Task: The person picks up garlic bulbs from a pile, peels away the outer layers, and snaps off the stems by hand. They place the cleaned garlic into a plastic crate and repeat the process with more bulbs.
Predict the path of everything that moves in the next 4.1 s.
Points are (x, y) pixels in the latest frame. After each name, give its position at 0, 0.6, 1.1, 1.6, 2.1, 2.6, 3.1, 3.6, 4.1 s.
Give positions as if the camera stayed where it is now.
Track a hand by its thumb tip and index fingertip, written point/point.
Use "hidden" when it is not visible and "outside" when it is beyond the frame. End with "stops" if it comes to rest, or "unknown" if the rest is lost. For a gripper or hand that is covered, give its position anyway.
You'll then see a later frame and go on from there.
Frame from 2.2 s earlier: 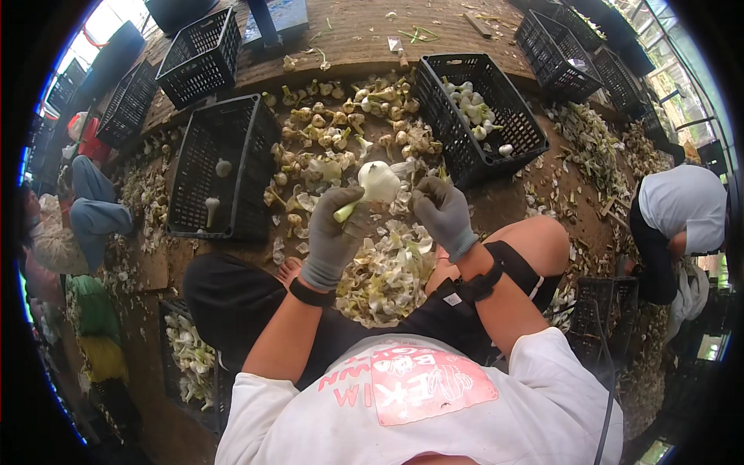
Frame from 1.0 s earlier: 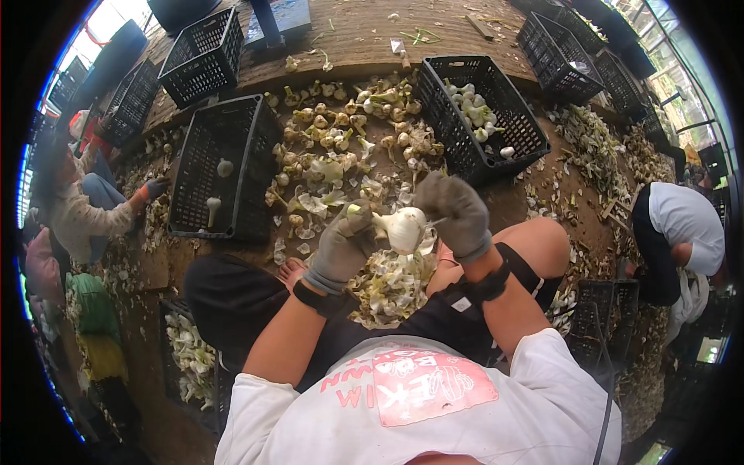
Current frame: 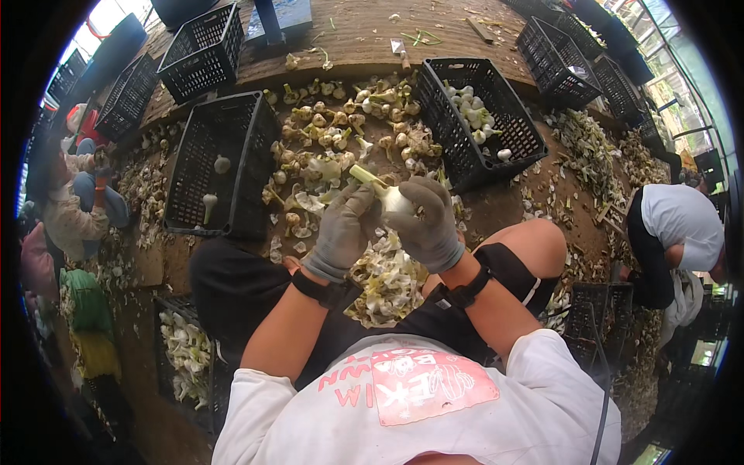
white garlic bulb with green stem: (395, 201) (401, 229) (397, 202) (379, 191) (360, 187) (383, 199) (190, 172) (211, 216) (211, 216)
left hand: (359, 185)/(369, 176) (363, 202)/(368, 190) (371, 227)/(369, 190) (350, 197)/(350, 179) (327, 186)/(342, 180) (344, 191)/(361, 187) (226, 182)/(232, 170) (353, 212)/(342, 187) (244, 157)/(226, 139)
right hand: (389, 214)/(381, 212) (410, 199)/(380, 182) (415, 185)/(410, 165) (422, 186)/(416, 163) (431, 203)/(429, 189) (452, 184)/(445, 177) (366, 267)/(363, 253) (381, 203)/(386, 191) (389, 126)/(395, 104)

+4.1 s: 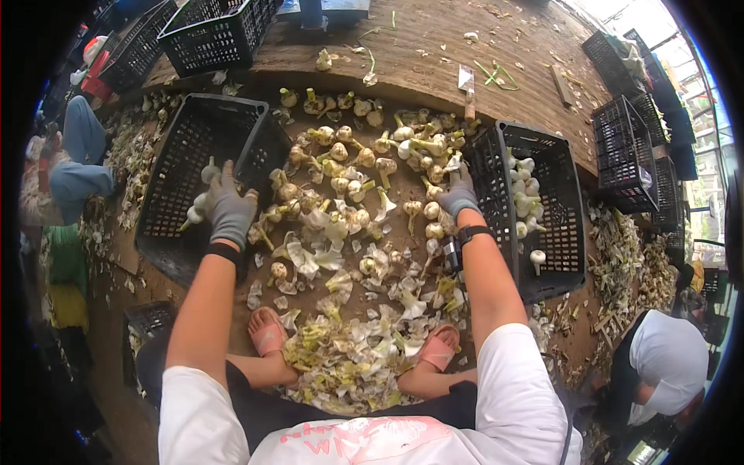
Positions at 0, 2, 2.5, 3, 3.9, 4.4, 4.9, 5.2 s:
left hand: (235, 192)/(216, 163) (254, 174)/(245, 162) (244, 175)/(240, 166) (243, 178)/(238, 170) (252, 175)/(244, 167) (251, 175)/(243, 164) (253, 175)/(247, 166) (247, 172)/(239, 165)
right hand: (427, 187)/(443, 160) (513, 141)/(498, 148) (490, 121)/(495, 137) (467, 141)/(485, 148) (485, 132)/(499, 144) (483, 127)/(497, 137) (454, 132)/(464, 142) (398, 140)/(415, 147)

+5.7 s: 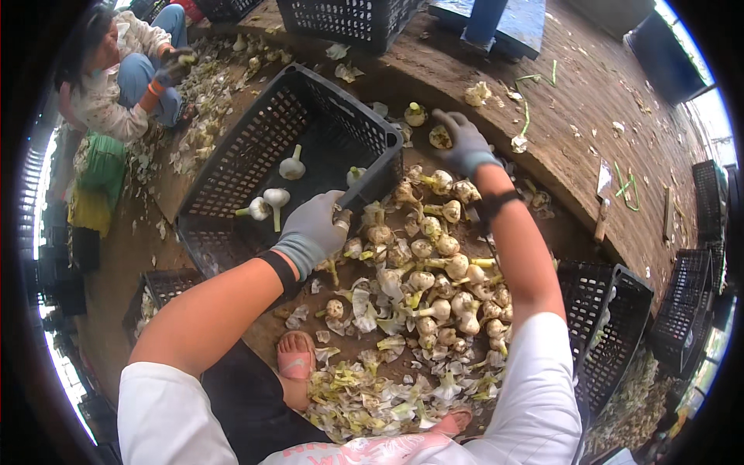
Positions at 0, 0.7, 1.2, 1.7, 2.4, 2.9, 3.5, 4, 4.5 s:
garlic bulb with green stem: hidden hidden (445, 277) (468, 348) (413, 436) (420, 432) (423, 427) (426, 409) (426, 393)
unpeeled garlic bulb with short stem: (415, 115) (425, 157) hidden hidden hidden hidden hidden hidden hidden
left hand: (341, 213)/(334, 196) (336, 214)/(330, 196) (341, 206)/(336, 191) (367, 283)/(379, 242) outside outside outside (376, 448)/(403, 446) (366, 462)/(376, 455)
right hand: (431, 149)/(433, 113) (429, 169)/(432, 158) (437, 288)/(450, 281) (446, 402)/(461, 369) outside outside outside/(425, 463) outside/(447, 447) outside

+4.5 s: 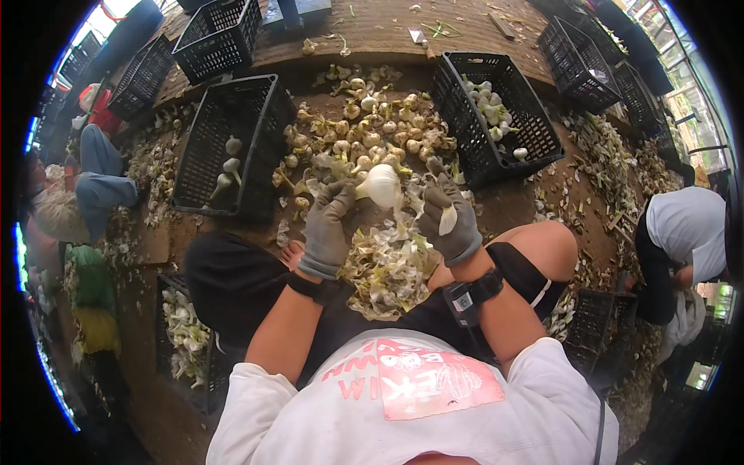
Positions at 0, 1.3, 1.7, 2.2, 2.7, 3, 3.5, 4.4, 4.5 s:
garlic bulb with green stem: (381, 186) (218, 158) stops
garlic bulb with green stem: hidden hidden (372, 168) (426, 192) (385, 208) (380, 204) (368, 207) (375, 196) (376, 197)
left hand: (337, 187)/(340, 178) (337, 185)/(335, 163) (382, 183)/(387, 173) (393, 175)/(397, 156) (360, 183)/(363, 168) (351, 196)/(346, 167) (342, 191)/(341, 170) (351, 194)/(339, 165) (352, 195)/(338, 165)
right hand: (435, 182)/(422, 163) (362, 275)/(359, 265) (374, 272)/(373, 261) (420, 193)/(413, 183) (382, 220)/(373, 209) (374, 221)/(368, 209) (374, 223)/(355, 216) (362, 222)/(365, 195) (362, 223)/(367, 193)

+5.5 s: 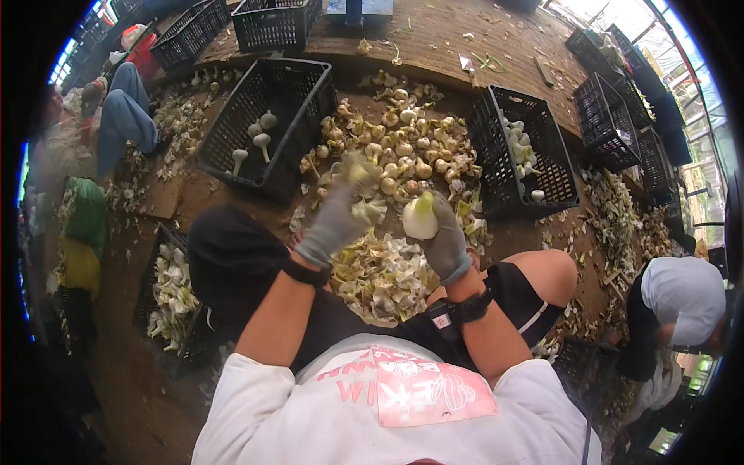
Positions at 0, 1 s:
garlic bulb with green stem: (420, 219) (398, 219)
left hand: (362, 199)/(364, 171) (375, 192)/(380, 164)
right hand: (430, 200)/(410, 191) (397, 234)/(394, 219)

